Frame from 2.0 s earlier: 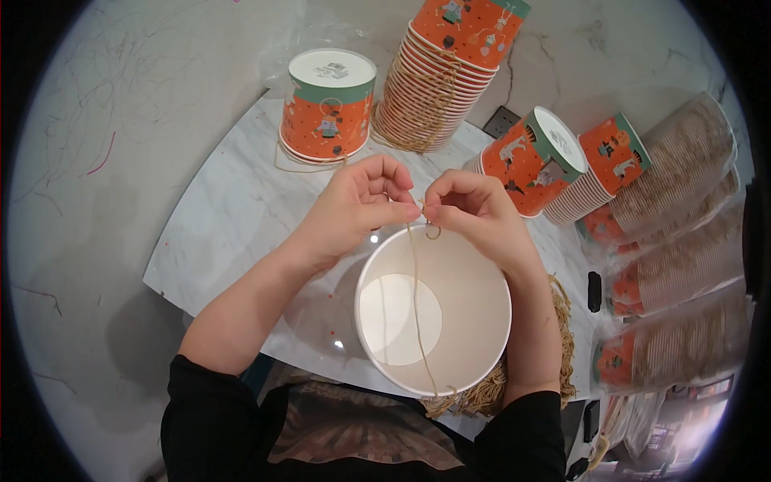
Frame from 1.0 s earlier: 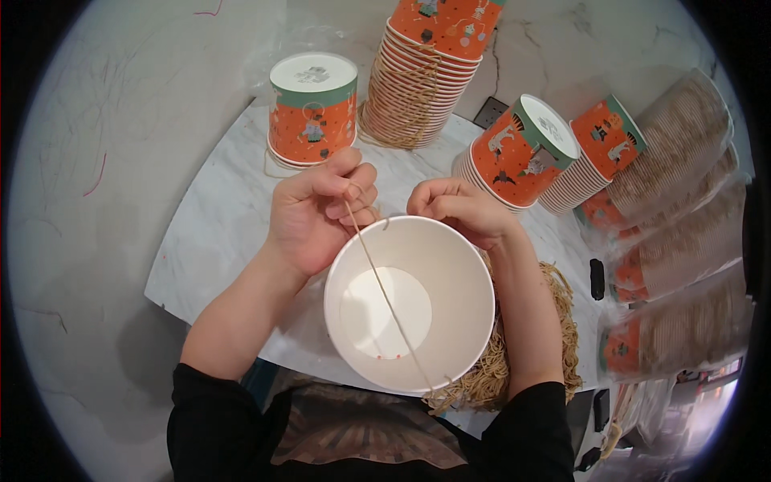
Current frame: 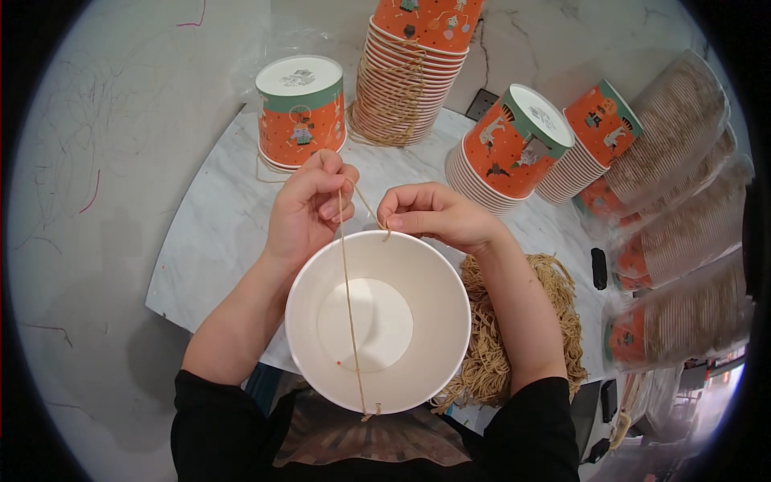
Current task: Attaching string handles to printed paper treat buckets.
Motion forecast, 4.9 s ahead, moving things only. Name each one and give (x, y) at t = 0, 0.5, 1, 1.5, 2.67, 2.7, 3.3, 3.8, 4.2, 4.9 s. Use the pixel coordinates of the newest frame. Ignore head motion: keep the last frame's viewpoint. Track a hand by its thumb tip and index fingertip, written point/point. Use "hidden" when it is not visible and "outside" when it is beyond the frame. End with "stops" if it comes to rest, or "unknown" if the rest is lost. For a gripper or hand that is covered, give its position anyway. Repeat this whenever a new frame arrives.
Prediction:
orange and green paper treat bucket: (378, 322) (383, 314) (388, 295) (414, 249) (280, 32) (282, 35) (307, 99) (306, 111) stops
tan string handle: (348, 289) (343, 282) (363, 280) (318, 157) (252, 122) (256, 122) (267, 146) (277, 166) (285, 182) (285, 182)
left hand: (337, 176)/(322, 176) (322, 178)/(306, 182) (341, 179)/(327, 184) (333, 174)/(359, 165) (228, 110)/(233, 97) (234, 111)/(232, 98) (280, 144)/(262, 129) (279, 157)/(266, 133) (266, 155)/(244, 136) (314, 169)/(246, 123)
right hand: (388, 222)/(384, 229) (385, 213)/(378, 225) (473, 269)/(440, 244) (500, 153)/(456, 155) (274, 68)/outside (275, 68)/outside (301, 113)/(359, 56) (305, 133)/(343, 78) (453, 118)/(467, 92) (532, 149)/(545, 137)

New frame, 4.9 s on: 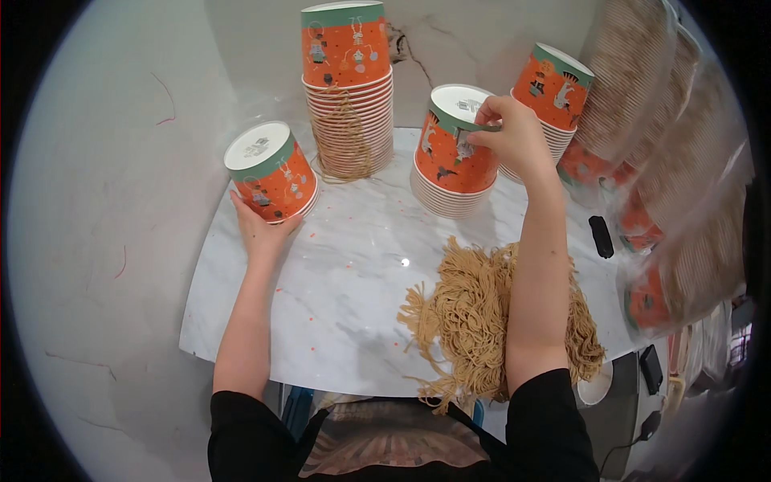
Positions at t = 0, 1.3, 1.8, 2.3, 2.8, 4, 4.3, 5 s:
orange and green paper treat bucket: (460, 137) (326, 176) (343, 207) (347, 219) (355, 236) (350, 232) (347, 231) (361, 237)
tan string handle: hidden hidden hidden (468, 256) (429, 188) (346, 241) (344, 250) (345, 243)
left hand: (298, 216)/(233, 190) (314, 247)/(303, 212) (317, 251)/(319, 231) (329, 248)/(331, 229) (319, 243)/(328, 223) (349, 266)/(341, 230) (342, 262)/(340, 247) (339, 266)/(330, 238)
right hand: (475, 141)/(485, 124) (388, 179)/(401, 156) (461, 254)/(478, 245) (470, 256)/(477, 254) (358, 86)/(362, 96) (362, 241)/(359, 229) (353, 257)/(353, 244) (360, 244)/(358, 230)

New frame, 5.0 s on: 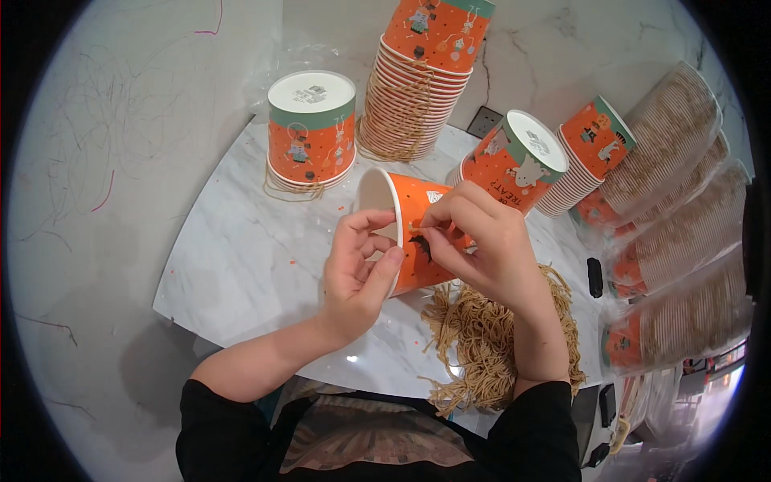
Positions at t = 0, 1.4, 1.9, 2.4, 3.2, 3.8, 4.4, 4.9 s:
orange and green paper treat bucket: (416, 227) (415, 237) (423, 266) (433, 263) (424, 244) (423, 235) (416, 235) (411, 245)
tan string handle: (417, 231) (415, 234) (445, 230) (405, 248) (392, 259) (386, 231) (381, 231) (386, 243)
left hand: (396, 254)/(392, 220) (397, 238)/(408, 236) (390, 254)/(393, 248) (389, 241)/(394, 235) (393, 234)/(401, 245) (366, 221)/(389, 196) (376, 226)/(383, 203) (383, 242)/(394, 214)
right hand: (432, 236)/(437, 222) (433, 241)/(431, 226) (468, 218)/(463, 202) (419, 266)/(424, 233) (414, 290)/(408, 281) (426, 265)/(418, 252) (439, 243)/(434, 234) (423, 245)/(418, 228)

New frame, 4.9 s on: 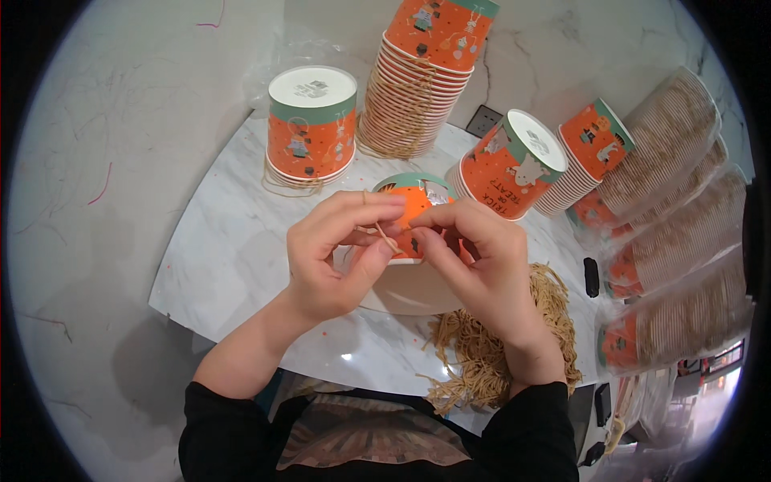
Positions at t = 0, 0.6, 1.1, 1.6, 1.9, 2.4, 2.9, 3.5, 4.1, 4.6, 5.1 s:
orange and green paper treat bucket: (413, 241) (403, 236) (408, 239) (448, 235) (441, 242) (431, 228) (446, 234) (441, 234) stops
left hand: (385, 238)/(396, 209) (385, 242)/(391, 245) (372, 239)/(388, 246) (353, 239)/(382, 239) (357, 237)/(370, 237) (362, 230)/(369, 232) (357, 221)/(369, 228) (365, 240)/(367, 232) (373, 230)/(367, 219) (376, 239)/(367, 227) (380, 239)/(369, 229)
right hand: (424, 242)/(420, 225) (406, 252)/(414, 228) (398, 271)/(408, 250) (396, 254)/(420, 244) (395, 268)/(403, 252) (405, 262)/(405, 235) (401, 263)/(406, 245) (397, 264)/(401, 244) (402, 249)/(408, 232) (412, 247)/(419, 236) (406, 250)/(416, 237)

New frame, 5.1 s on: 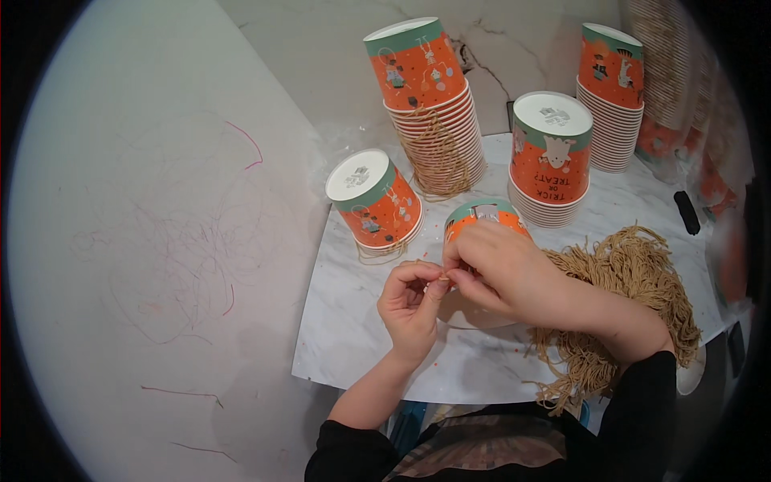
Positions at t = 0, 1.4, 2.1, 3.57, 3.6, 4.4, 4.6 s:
left hand: (442, 278)/(430, 273) (434, 276)/(436, 274) (433, 273)/(433, 276) (454, 282)/(450, 270) (453, 282)/(449, 271) (438, 271)/(442, 271) (434, 268)/(441, 271)

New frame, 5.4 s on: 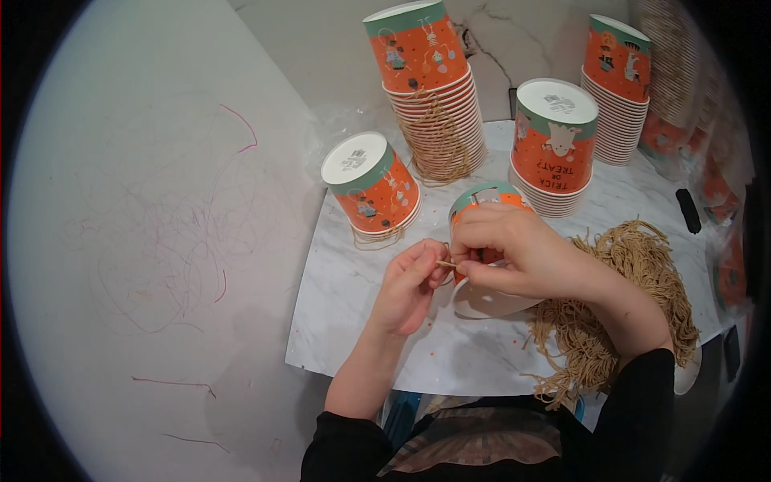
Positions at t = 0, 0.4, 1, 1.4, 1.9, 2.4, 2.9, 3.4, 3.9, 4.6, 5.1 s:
orange and green paper treat bucket: (494, 247) (496, 245) (496, 247) (501, 247) (507, 273) (497, 281) (502, 280) (515, 278) (512, 290) (514, 264) (471, 274)
tan string handle: (446, 264) (445, 264) (447, 266) (444, 261) (431, 276) (409, 264) (417, 267) (425, 272) (433, 277) (509, 169) (528, 153)
left hand: (428, 251)/(440, 260) (429, 251)/(440, 265) (432, 256)/(444, 263) (430, 260)/(429, 246) (422, 262)/(413, 255) (372, 248)/(363, 233) (390, 256)/(391, 232) (479, 318)/(501, 305) (474, 307)/(468, 288) (454, 282)/(473, 264) (400, 247)/(411, 230)
right hand: (471, 272)/(475, 263) (466, 275)/(472, 260) (470, 275)/(476, 265) (467, 274)/(470, 261) (456, 287)/(460, 278) (465, 284)/(473, 274) (455, 262)/(460, 269) (448, 274)/(471, 282) (458, 267)/(455, 279) (546, 138)/(521, 160) (659, 76)/(630, 56)

